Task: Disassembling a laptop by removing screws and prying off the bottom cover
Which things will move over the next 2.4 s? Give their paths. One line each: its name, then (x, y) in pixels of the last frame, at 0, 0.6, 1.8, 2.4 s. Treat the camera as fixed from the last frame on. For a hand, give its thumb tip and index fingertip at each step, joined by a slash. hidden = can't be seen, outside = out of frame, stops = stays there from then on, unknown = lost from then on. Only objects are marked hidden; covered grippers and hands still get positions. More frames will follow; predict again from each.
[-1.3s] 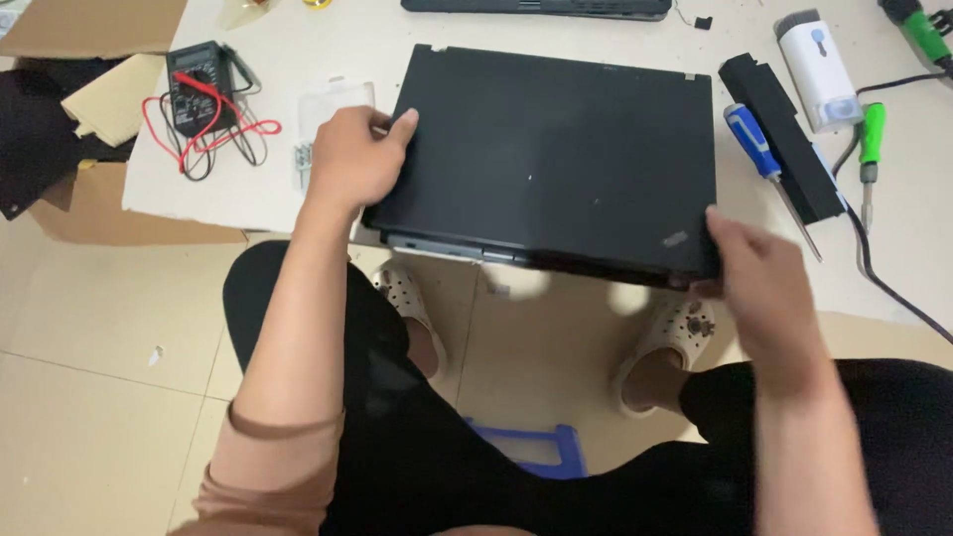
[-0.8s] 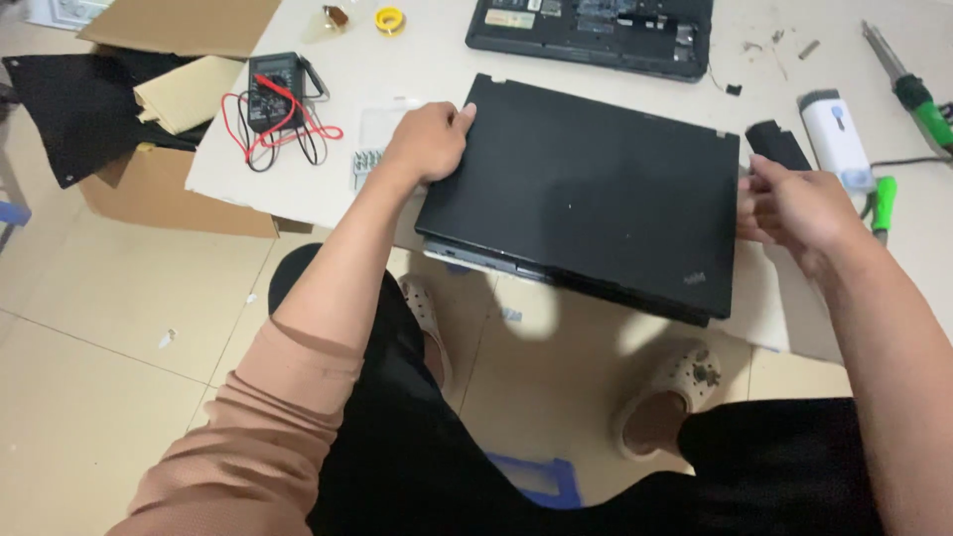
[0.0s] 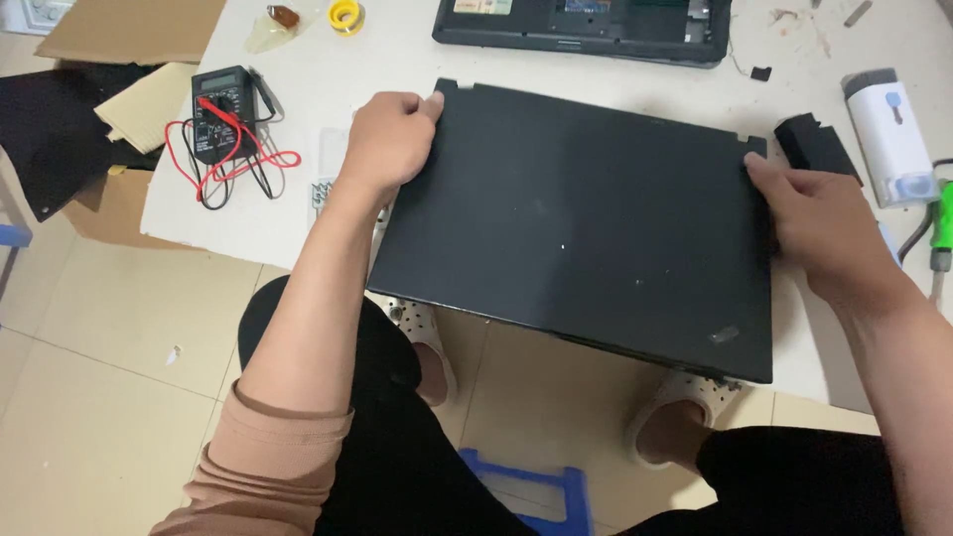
left hand: (436, 96)/(401, 128) (448, 87)/(402, 124) (438, 146)/(399, 186) (466, 122)/(418, 146)
right hand: (749, 153)/(741, 198) (758, 155)/(748, 191) (746, 153)/(783, 222) (711, 159)/(754, 224)

